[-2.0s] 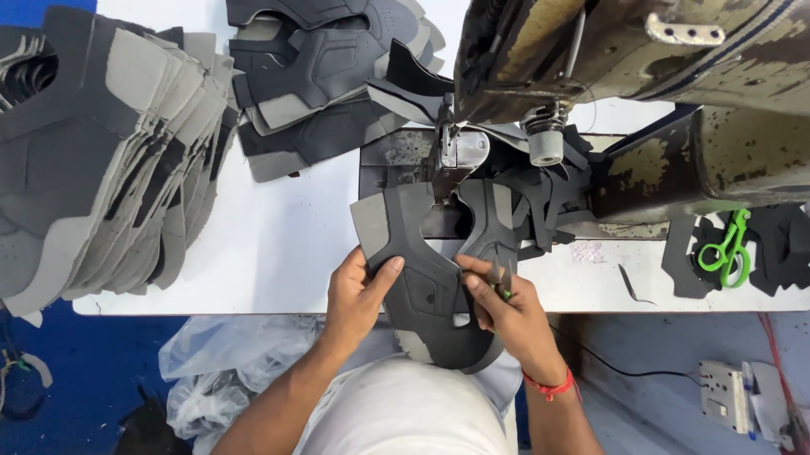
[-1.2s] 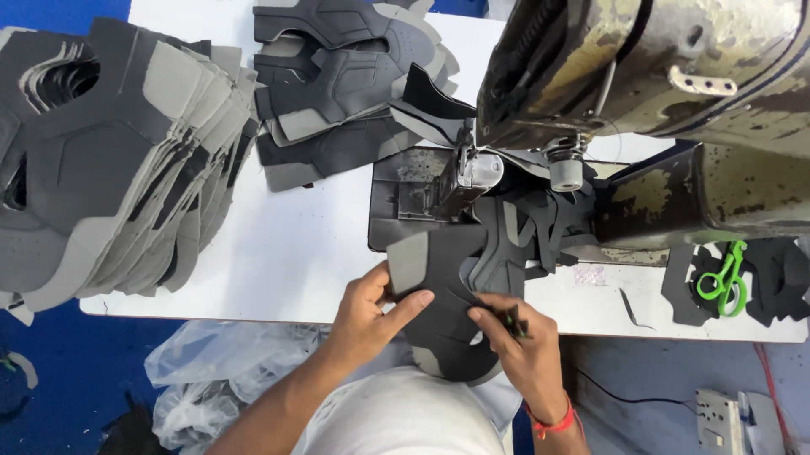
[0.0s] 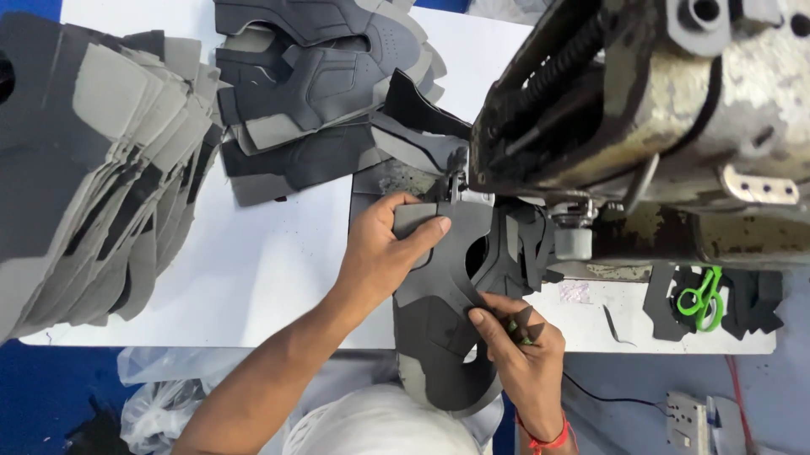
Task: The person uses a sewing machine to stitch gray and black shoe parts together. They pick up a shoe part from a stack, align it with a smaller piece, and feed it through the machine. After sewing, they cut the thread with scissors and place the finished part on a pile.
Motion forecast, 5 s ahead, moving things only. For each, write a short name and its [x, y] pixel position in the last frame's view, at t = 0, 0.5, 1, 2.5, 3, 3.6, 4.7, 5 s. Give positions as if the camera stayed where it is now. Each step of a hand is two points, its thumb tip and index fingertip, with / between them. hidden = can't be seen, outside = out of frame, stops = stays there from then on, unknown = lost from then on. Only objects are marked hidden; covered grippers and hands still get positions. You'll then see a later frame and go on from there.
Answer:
gray and black shoe upper: [453, 297] [454, 294] [454, 285] [402, 262] [399, 263] [401, 239] [457, 228] [462, 228]
green-handled thread snips: [520, 331] [522, 322] [528, 289] [500, 242] [499, 251] [504, 229] [556, 326] [527, 353]
left hand: [445, 222]/[437, 221] [448, 214]/[438, 209] [431, 248]/[419, 220] [447, 216]/[431, 158] [444, 220]/[429, 159] [442, 205]/[438, 134] [442, 174]/[397, 126] [447, 181]/[411, 127]
right hand: [476, 315]/[480, 298] [478, 308]/[481, 293] [483, 282]/[484, 269] [460, 232]/[465, 234] [462, 240]/[474, 220] [464, 211]/[476, 202] [516, 298]/[536, 273] [495, 312]/[509, 303]

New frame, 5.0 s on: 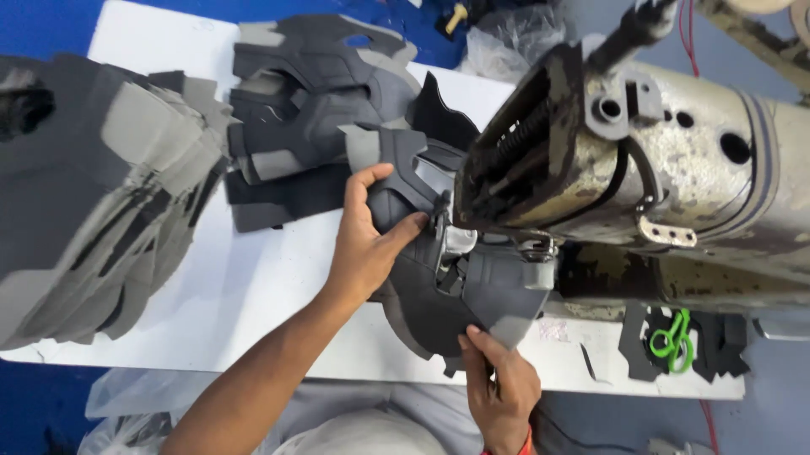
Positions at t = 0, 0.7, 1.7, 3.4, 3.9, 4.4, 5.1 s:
gray and black shoe upper: [440, 116] [440, 116] [384, 136] [321, 126] stops
green-handled thread snips: [494, 377] [561, 322] [610, 369] hidden hidden hidden [500, 297]
left hand: [423, 217]/[392, 169] [391, 265]/[387, 235] [378, 154]/[340, 99] [440, 257]/[433, 234] [431, 240]/[425, 239] [434, 237]/[424, 238] [423, 285]/[418, 217]
right hand: [466, 337]/[478, 328] [519, 300]/[569, 268] [646, 356]/[611, 311] [500, 308]/[507, 258] unknown

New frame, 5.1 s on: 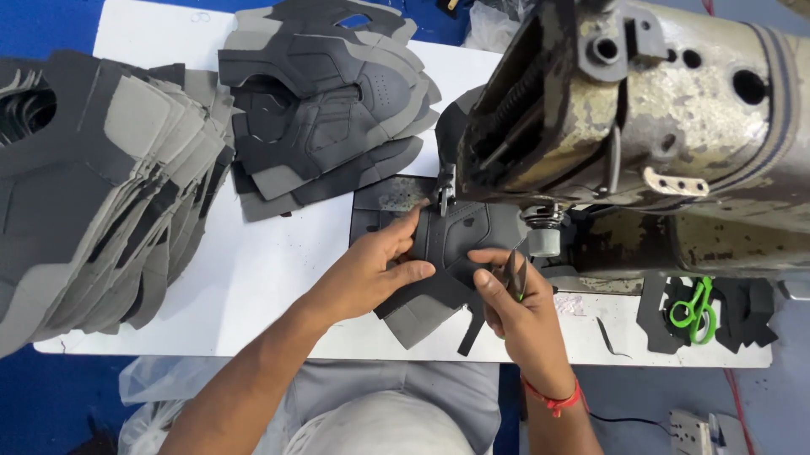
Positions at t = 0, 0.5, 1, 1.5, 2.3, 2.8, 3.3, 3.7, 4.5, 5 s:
gray and black shoe upper: [453, 246] [448, 244] [442, 231] [437, 220] [428, 212] [428, 226] [440, 224] [457, 210] [429, 164] [432, 153]
green-handled thread snips: [514, 278] [504, 281] [508, 251] [507, 245] [501, 242] [506, 243] [513, 246] [512, 266] [574, 260] [574, 291]
left hand: [432, 267]/[426, 197] [419, 280]/[411, 215] [426, 248]/[416, 184] [434, 207]/[453, 153] [423, 238]/[416, 232] [424, 238]/[428, 238] [427, 232]/[422, 231] [430, 220]/[418, 208] [417, 205]/[419, 202] [423, 188]/[427, 209]
right hand: [482, 272]/[474, 258] [461, 288]/[469, 267] [466, 257]/[475, 237] [459, 238]/[469, 230] [470, 231]/[468, 221] [465, 235]/[470, 223] [474, 239]/[474, 224] [481, 251]/[476, 234] [556, 243]/[556, 233] [570, 209]/[572, 202]

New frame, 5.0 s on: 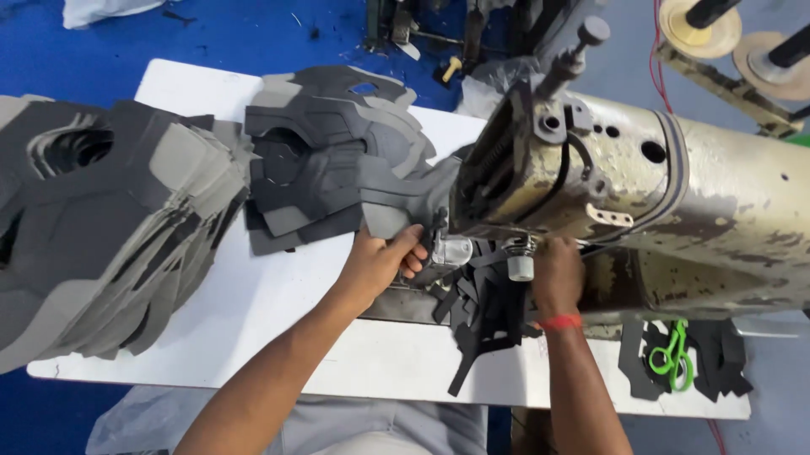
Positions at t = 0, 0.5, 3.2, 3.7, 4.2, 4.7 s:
gray and black shoe upper: [424, 196] [444, 210] [398, 265] stops
gray and black shoe upper: [63, 209] [63, 209] [352, 351] [435, 366] [462, 371] [465, 335]
green-handled thread snips: [549, 326] [550, 355] hidden hidden hidden [547, 388]
left hand: [415, 228]/[418, 246] [434, 225]/[433, 258] [290, 379]/[292, 348] [372, 390]/[380, 369] [399, 387]/[410, 366] [408, 348]/[411, 331]
right hand: [542, 256]/[543, 250] [537, 330]/[537, 332] unknown

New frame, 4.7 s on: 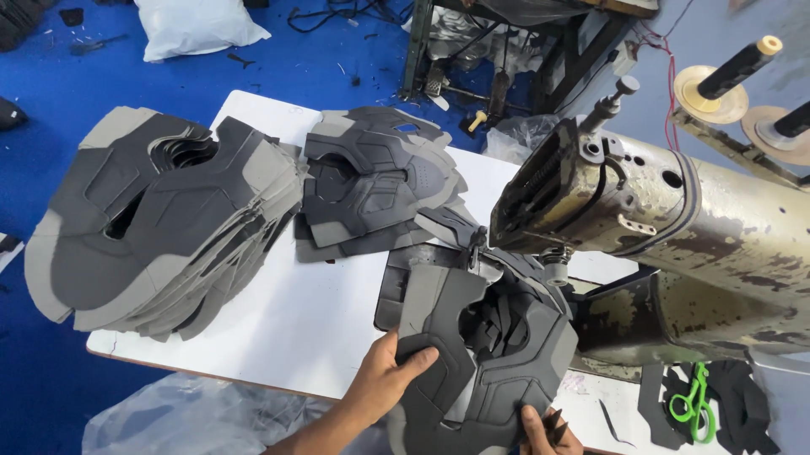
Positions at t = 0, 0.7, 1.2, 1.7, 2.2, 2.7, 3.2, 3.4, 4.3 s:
gray and black shoe upper: [478, 360] [471, 361] [446, 352] [436, 355] [437, 356] [430, 351] stops
green-handled thread snips: [553, 427] [544, 421] [580, 420] [489, 376] [476, 369] [482, 365] [486, 363] [486, 363] [478, 359]
left hand: [435, 353]/[436, 340] [428, 342]/[427, 330] [429, 341]/[418, 327] [432, 350]/[419, 322] [424, 342]/[418, 327] [397, 325]/[401, 319] [399, 320]/[401, 324] [400, 320]/[401, 326] [409, 324]/[408, 316]
right hand: [530, 412]/[532, 406] [523, 402]/[521, 402] [572, 404]/[581, 386] [462, 358]/[465, 340] [446, 355]/[449, 338] [458, 360]/[448, 339] [463, 358]/[453, 339] [463, 357]/[453, 338] [443, 353]/[448, 343]

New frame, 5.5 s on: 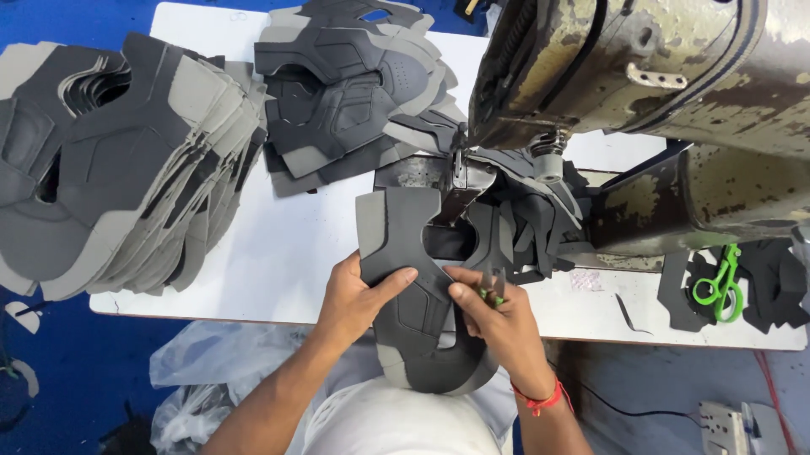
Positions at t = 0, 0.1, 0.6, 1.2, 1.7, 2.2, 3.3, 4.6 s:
gray and black shoe upper: [428, 288] [430, 288] [449, 288] [458, 309] [456, 301] [453, 279] [455, 267] [417, 230]
green-handled thread snips: [491, 289] [488, 289] [513, 313] [520, 342] [517, 338] [517, 305] [522, 280] [504, 222]
left hand: [411, 273]/[406, 258] [413, 276]/[408, 259] [429, 292]/[422, 259] [435, 282]/[433, 261] [439, 257]/[429, 236] [445, 210]/[439, 202] [450, 201]/[433, 180] [450, 159]/[461, 144]
right hand: [456, 288]/[447, 273] [447, 290]/[440, 274] [467, 306]/[474, 292] [477, 329]/[485, 315] [476, 325]/[482, 311] [475, 298]/[481, 281] [477, 276]/[482, 262] [464, 217]/[472, 221]

